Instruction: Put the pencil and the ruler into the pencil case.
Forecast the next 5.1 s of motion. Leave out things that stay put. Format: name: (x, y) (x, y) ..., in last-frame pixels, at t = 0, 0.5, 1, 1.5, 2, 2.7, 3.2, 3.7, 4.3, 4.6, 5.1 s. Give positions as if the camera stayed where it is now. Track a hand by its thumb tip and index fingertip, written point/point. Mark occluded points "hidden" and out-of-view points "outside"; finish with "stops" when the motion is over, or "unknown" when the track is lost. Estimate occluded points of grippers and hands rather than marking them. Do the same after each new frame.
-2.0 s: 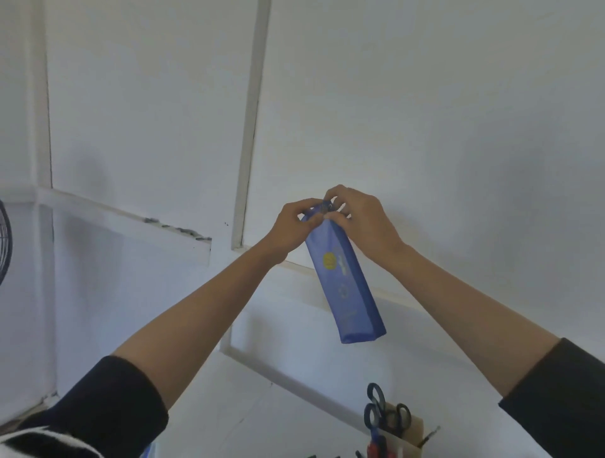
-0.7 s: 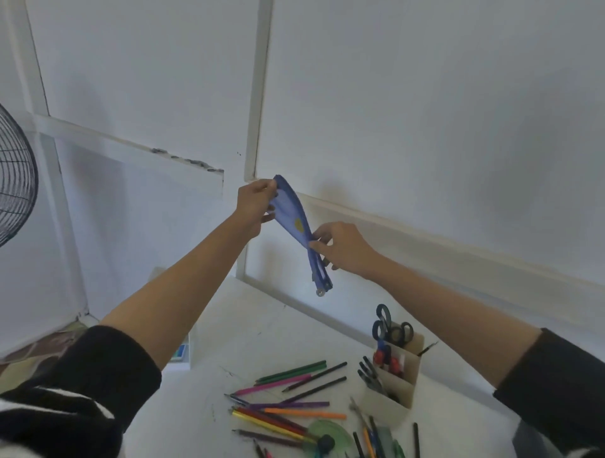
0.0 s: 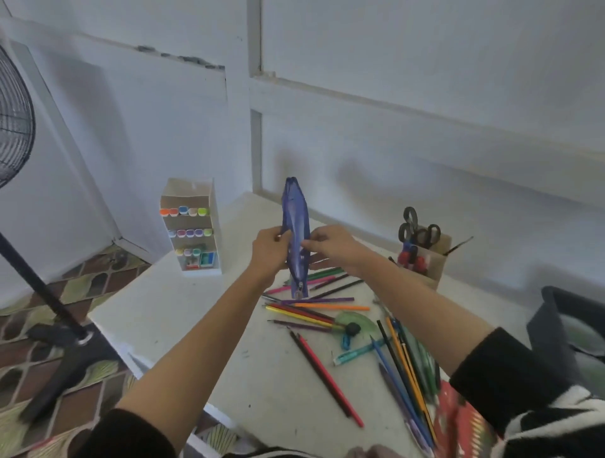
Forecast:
blue mesh pencil case: (296, 236) (277, 283) (289, 291) (288, 299) (290, 298) (290, 302) (293, 304) (293, 307) (299, 310) (309, 318) (337, 335)
small round black eraser: (352, 330) (352, 330) (313, 323) (276, 317) (278, 317) hidden hidden hidden hidden hidden hidden
green translucent protractor: (356, 324) (356, 324) (356, 324) (349, 321) (341, 298) hidden hidden hidden hidden hidden hidden
small blue sharpener: (346, 342) (346, 342) (346, 342) (346, 342) (346, 342) (346, 342) (315, 327) (286, 313) (292, 315) hidden hidden
teal pen: (357, 353) (357, 353) (357, 353) (357, 353) (357, 353) (357, 353) (357, 353) (345, 357) (346, 284) (303, 320) (332, 335)
left hand: (285, 233)/(294, 238) (255, 268)/(257, 286) (271, 270)/(274, 288) (267, 277)/(272, 293) (272, 275)/(275, 290) (269, 280)/(276, 296) (273, 281)/(281, 294) (274, 284)/(281, 298) (281, 285)/(288, 298) (288, 292)/(296, 308) (312, 307)/(319, 323)
right hand: (302, 244)/(305, 249) (319, 306)/(320, 305) (325, 287)/(328, 279) (355, 314)/(340, 305) (346, 292)/(343, 292) (338, 306)/(351, 314) (330, 289)/(334, 289) (347, 359)/(340, 344) (355, 279)/(347, 272) (345, 307)/(329, 295) (392, 398)/(401, 395)

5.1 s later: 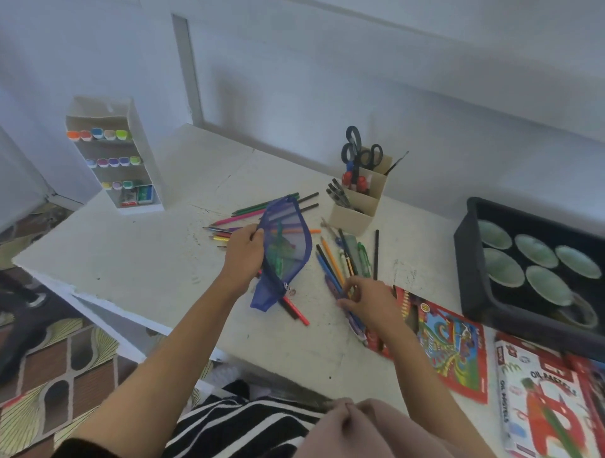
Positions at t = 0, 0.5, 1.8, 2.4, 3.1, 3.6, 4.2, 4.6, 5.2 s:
blue mesh pencil case: (283, 252) (299, 259) (289, 257) stops
teal pen: (278, 253) (297, 260) (288, 254) (285, 260) (288, 261) (288, 262) (289, 262) (289, 263) hidden
yellow and black striped pencil: (347, 263) (347, 263) (316, 243) (230, 234) (236, 235) stops
green pen: (364, 260) (364, 260) (364, 260) (364, 260) (364, 260) (364, 260) (364, 260) (367, 265) (302, 250)
left hand: (257, 228)/(265, 243) (276, 236)/(285, 247) (278, 239)/(280, 223) (274, 242)/(274, 225) (278, 244)/(280, 226) (279, 239)/(282, 222) stops
right hand: (335, 300)/(341, 296) (347, 287)/(353, 291) (359, 287)/(360, 294) (318, 230)/(314, 256) (348, 282)/(355, 289) (351, 257)/(353, 264) (369, 267)/(367, 270) (373, 289)/(373, 292) (308, 261)/(304, 264)

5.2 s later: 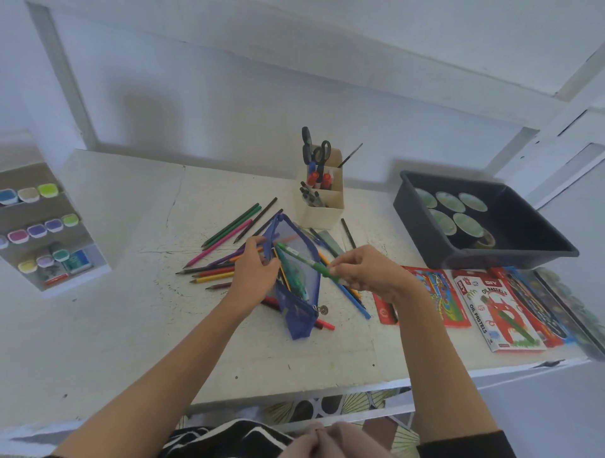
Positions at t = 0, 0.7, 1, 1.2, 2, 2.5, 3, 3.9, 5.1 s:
blue mesh pencil case: (294, 274) (294, 275) (292, 275) (292, 275) (293, 276) (290, 276) (292, 276) (293, 275) (287, 256)
green pen: (306, 261) (287, 269) (284, 267) (283, 267) (282, 266) (281, 268) (281, 267) (285, 267) hidden
gray pen: (325, 245) (314, 235) (315, 234) (317, 238) hidden hidden hidden hidden hidden
translucent gray-green ruler: (332, 244) (332, 244) (332, 244) (332, 244) (332, 244) (324, 248) (328, 247) (292, 254) (290, 253)
left hand: (276, 254)/(269, 237) (270, 258)/(267, 239) (270, 257)/(266, 238) (270, 257)/(267, 238) (270, 262)/(267, 243) (269, 262)/(265, 243) (270, 260)/(268, 242) (273, 260)/(272, 240) (317, 283)/(316, 284)
right hand: (328, 270)/(324, 275) (326, 241)/(324, 249) (321, 242)/(324, 248) (326, 252)/(323, 258) (356, 257)/(350, 254) (342, 261)/(349, 259) (344, 264)/(352, 260) (323, 246)/(320, 243) (314, 303)/(317, 296)

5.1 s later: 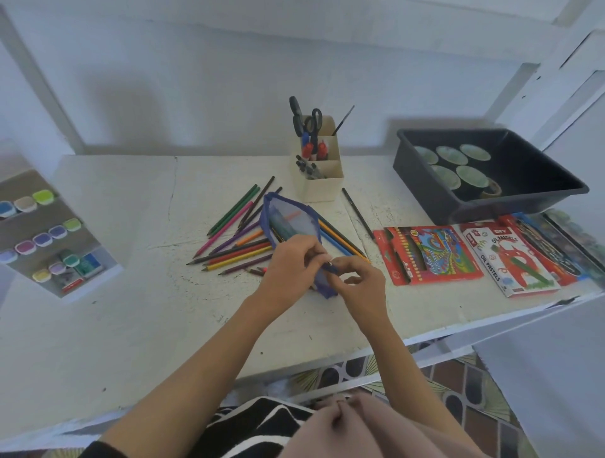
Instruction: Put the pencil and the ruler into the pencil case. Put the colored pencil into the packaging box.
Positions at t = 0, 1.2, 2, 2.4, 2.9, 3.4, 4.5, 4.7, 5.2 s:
blue mesh pencil case: (293, 231) (264, 201) (177, 196) (181, 195) stops
red colored pencil box: (427, 254) (427, 254) (427, 254) (427, 254) (438, 253) (459, 258) (235, 274) (201, 301) (152, 346)
dark brown colored pencil: hidden (295, 283) (295, 283) (295, 283) (295, 283) (295, 283) (295, 283) (295, 283) (280, 276)
left hand: (326, 254)/(325, 255) (236, 214)/(229, 212) (184, 218)/(182, 209) (231, 218)/(233, 206) (411, 261)/(400, 241) (426, 263)/(443, 246) (277, 292)/(167, 268) (229, 322)/(145, 272) (162, 384)/(133, 306)
right hand: (326, 273)/(328, 267) (321, 180)/(306, 175) (291, 239)/(281, 226) (318, 224)/(310, 212) (469, 245)/(460, 237) (482, 262)/(482, 247) (260, 330)/(250, 301) (228, 341)/(216, 342) (280, 281)/(274, 272)

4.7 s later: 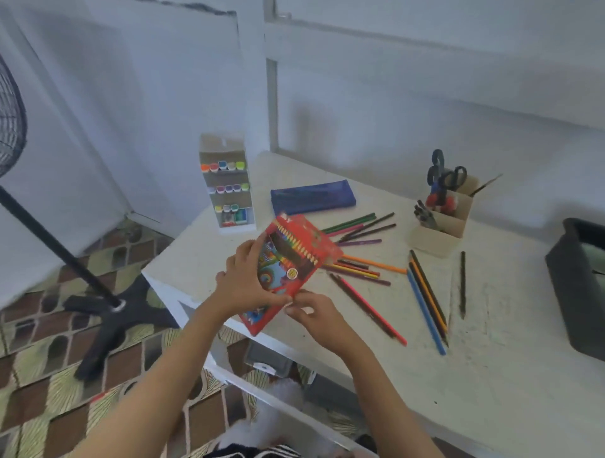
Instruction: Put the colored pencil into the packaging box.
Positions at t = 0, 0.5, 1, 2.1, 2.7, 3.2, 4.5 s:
red colored pencil box: (284, 267) (245, 283) (259, 273) (244, 264) stops
dark brown colored pencil: (361, 306) (351, 291) (341, 283) (284, 289) (278, 286) hidden hidden
bright red colored pencil: (372, 310) (372, 310) (372, 310) (372, 310) (372, 310) hidden (300, 271)
left hand: (292, 292)/(264, 232) (237, 310)/(249, 254) (252, 300)/(269, 246) (227, 262)/(213, 255) (222, 261)/(208, 252) (223, 262)/(208, 253) (218, 265)/(208, 255)
right hand: (286, 306)/(278, 302) (349, 294)/(349, 285) (338, 278)/(339, 276) (288, 293)/(287, 288) (285, 290)/(276, 284) (313, 276)/(309, 273) (314, 275)/(307, 260)

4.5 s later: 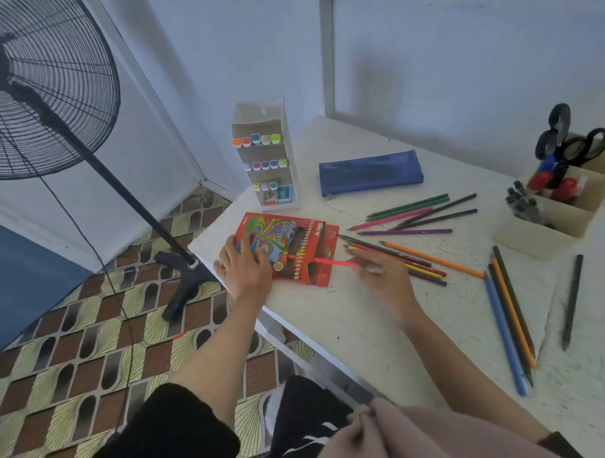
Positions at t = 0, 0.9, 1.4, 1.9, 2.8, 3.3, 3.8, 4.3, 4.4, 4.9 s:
maroon colored pencil: (423, 277) (382, 263) (374, 263) (365, 247) (327, 262) (326, 269) hidden hidden hidden hidden
yellow colored pencil: (420, 270) (420, 270) (420, 270) (420, 270) (420, 270) (420, 270) (420, 270) (377, 256) (375, 255) (380, 241)
right hand: (356, 268)/(350, 251) (380, 267)/(384, 261) (378, 239)/(390, 210) (402, 245)/(397, 236) (331, 262)/(322, 252) (342, 277)/(333, 272) (307, 284)/(308, 271) (369, 257)/(372, 253) (373, 254)/(375, 252) (397, 223)/(410, 203)

